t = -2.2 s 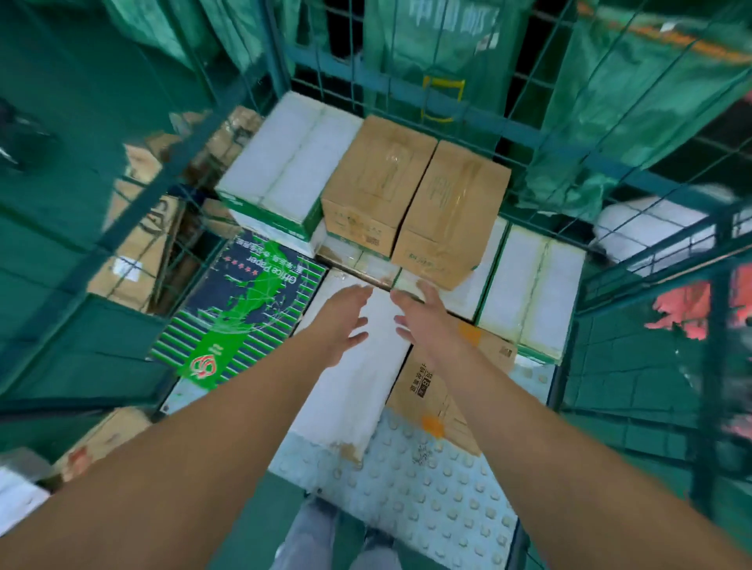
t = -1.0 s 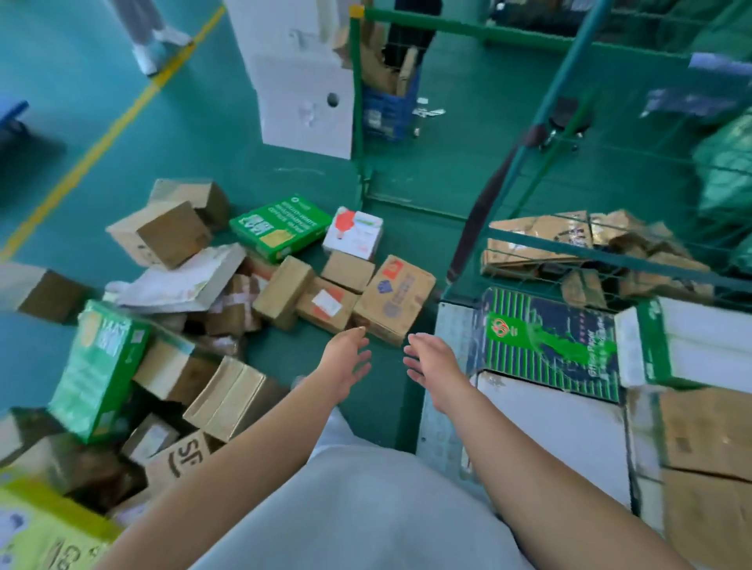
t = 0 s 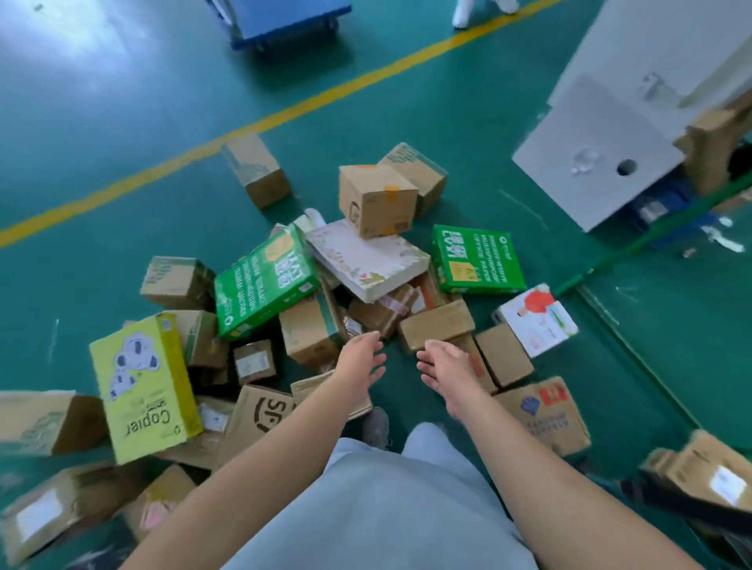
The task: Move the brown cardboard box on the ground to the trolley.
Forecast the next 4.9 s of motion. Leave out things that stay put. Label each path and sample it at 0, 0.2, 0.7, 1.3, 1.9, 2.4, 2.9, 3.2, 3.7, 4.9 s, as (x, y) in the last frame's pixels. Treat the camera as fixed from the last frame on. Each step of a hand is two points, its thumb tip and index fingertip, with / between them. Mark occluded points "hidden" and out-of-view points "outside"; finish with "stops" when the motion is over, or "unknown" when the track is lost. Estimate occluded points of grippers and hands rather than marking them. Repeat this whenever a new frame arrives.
brown cardboard box with green stamp: hidden hidden hidden (295, 484) (295, 484) (295, 484) (295, 487) (302, 481) (315, 524) outside
left hand: (379, 335)/(379, 338) (347, 332)/(349, 336) (328, 276)/(333, 280) (269, 365)/(275, 362) (276, 496)/(279, 492) outside/(275, 568) (302, 536)/(306, 539) (304, 525)/(318, 518) outside outside
right hand: (428, 346)/(422, 347) (396, 328)/(390, 330) (368, 258)/(365, 262) (316, 303)/(318, 307) (323, 408)/(330, 413) (295, 493)/(298, 493) (287, 480)/(286, 474) (281, 481)/(269, 469) (285, 541)/(276, 514) outside

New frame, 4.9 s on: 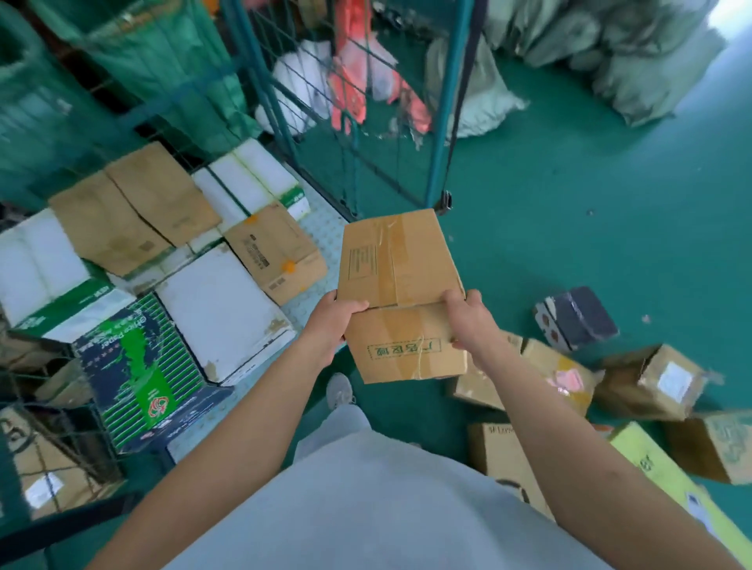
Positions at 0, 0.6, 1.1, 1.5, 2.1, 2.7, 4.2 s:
brown cardboard box with green stamp: (401, 294) (274, 226) (216, 169) (211, 155) (214, 158) (202, 147) (177, 110)
left hand: (365, 304)/(359, 294) (234, 218)/(228, 219) (186, 183)/(184, 187) (197, 185)/(193, 181) (222, 197)/(205, 191) (207, 187)/(190, 167) (292, 193)/(282, 197)
right hand: (448, 290)/(452, 303) (303, 196)/(323, 217) (251, 158)/(260, 171) (249, 157)/(249, 165) (256, 174)/(253, 168) (234, 158)/(240, 152) (308, 178)/(328, 191)

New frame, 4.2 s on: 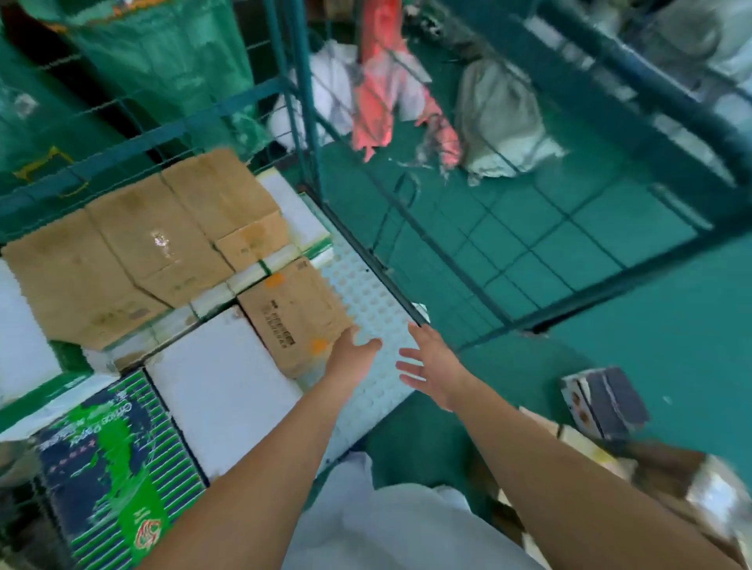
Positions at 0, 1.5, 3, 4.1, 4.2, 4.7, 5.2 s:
brown cardboard box with green stamp and torn tape: (507, 458) (507, 458) (509, 497) (461, 452) (434, 443) (345, 387) (332, 286)
left hand: (378, 334)/(354, 322) (603, 499)/(587, 475) (573, 489)/(539, 464) (483, 445)/(429, 441) (426, 430)/(394, 440) (263, 393)/(263, 412) (264, 295)/(276, 322)
right hand: (408, 324)/(419, 324) outside (598, 543)/(581, 554) (566, 473)/(555, 484) (523, 452)/(519, 463) (379, 371)/(395, 379) (359, 263)/(371, 261)

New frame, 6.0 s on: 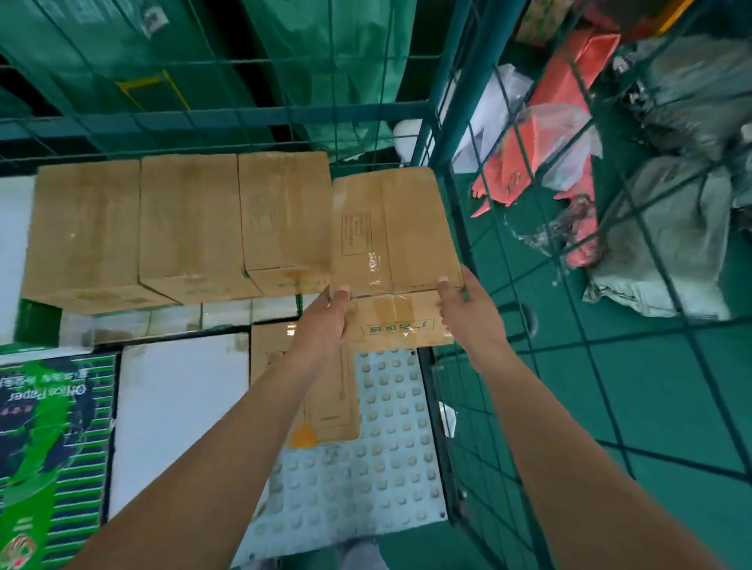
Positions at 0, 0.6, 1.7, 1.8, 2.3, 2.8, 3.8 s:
brown cardboard box with green stamp and torn tape: (394, 255) (388, 215) (381, 216) (381, 216) (381, 216) (381, 216) hidden
left hand: (342, 288)/(342, 306) (362, 273)/(352, 246) (354, 327)/(339, 299) (340, 350)/(325, 321) outside/(175, 530) outside unknown
right hand: (441, 275)/(458, 264) (407, 265)/(420, 248) (360, 327)/(371, 299) (345, 350)/(361, 320) outside outside unknown

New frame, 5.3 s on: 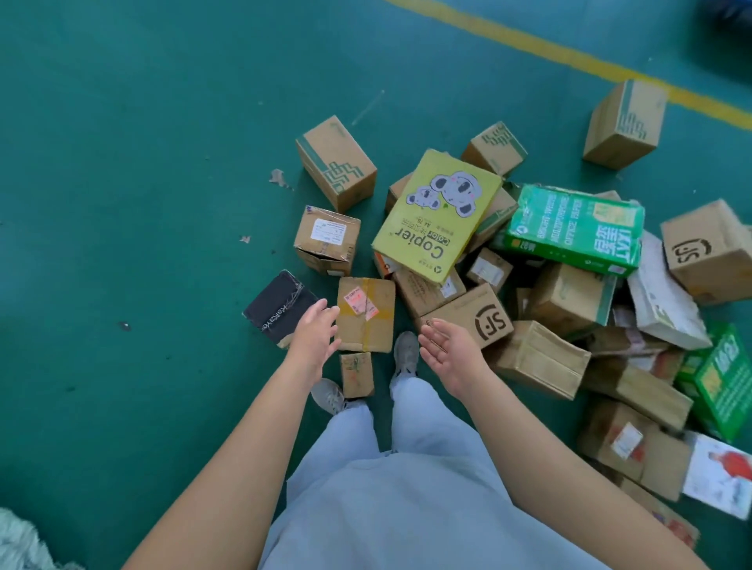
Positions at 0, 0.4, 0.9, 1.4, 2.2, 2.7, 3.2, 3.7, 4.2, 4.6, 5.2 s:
brown Pechoin box with white label: (327, 241) (327, 241) (327, 241) (332, 236) (315, 261) (342, 297) (340, 396) (452, 559) outside outside outside
left hand: (335, 312)/(326, 303) (363, 276)/(351, 271) (328, 253)/(320, 253) (310, 239)/(301, 232) (255, 254)/(272, 270) (292, 329)/(318, 330) (326, 491)/(351, 496) outside outside outside outside
right hand: (434, 326)/(429, 324) (447, 278)/(440, 280) (392, 248)/(389, 250) (350, 251)/(352, 250) (325, 236)/(343, 250) (361, 257)/(383, 266) (343, 404)/(358, 343) outside/(459, 552) outside outside outside

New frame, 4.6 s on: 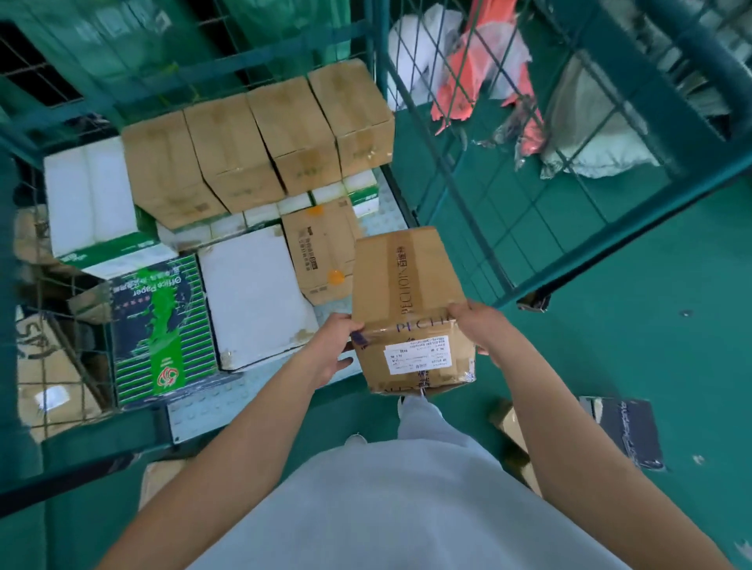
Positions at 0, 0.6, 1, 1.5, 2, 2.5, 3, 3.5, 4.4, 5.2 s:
brown Pechoin box with white label: (411, 310) (406, 257) (403, 235) (389, 228) (391, 231) (392, 233) (392, 233) (392, 233) hidden hidden
left hand: (361, 326)/(363, 324) (378, 285)/(377, 279) (376, 267)/(375, 255) (387, 264)/(382, 257) (398, 265)/(393, 261) (388, 263)/(388, 259) (351, 263)/(347, 257) (263, 377)/(257, 366) outside outside
right hand: (448, 301)/(460, 300) (439, 256)/(444, 251) (426, 239)/(436, 232) (405, 250)/(413, 245) (407, 261)/(413, 259) (395, 262)/(395, 264) (366, 256)/(362, 258) (299, 338)/(296, 337) outside outside

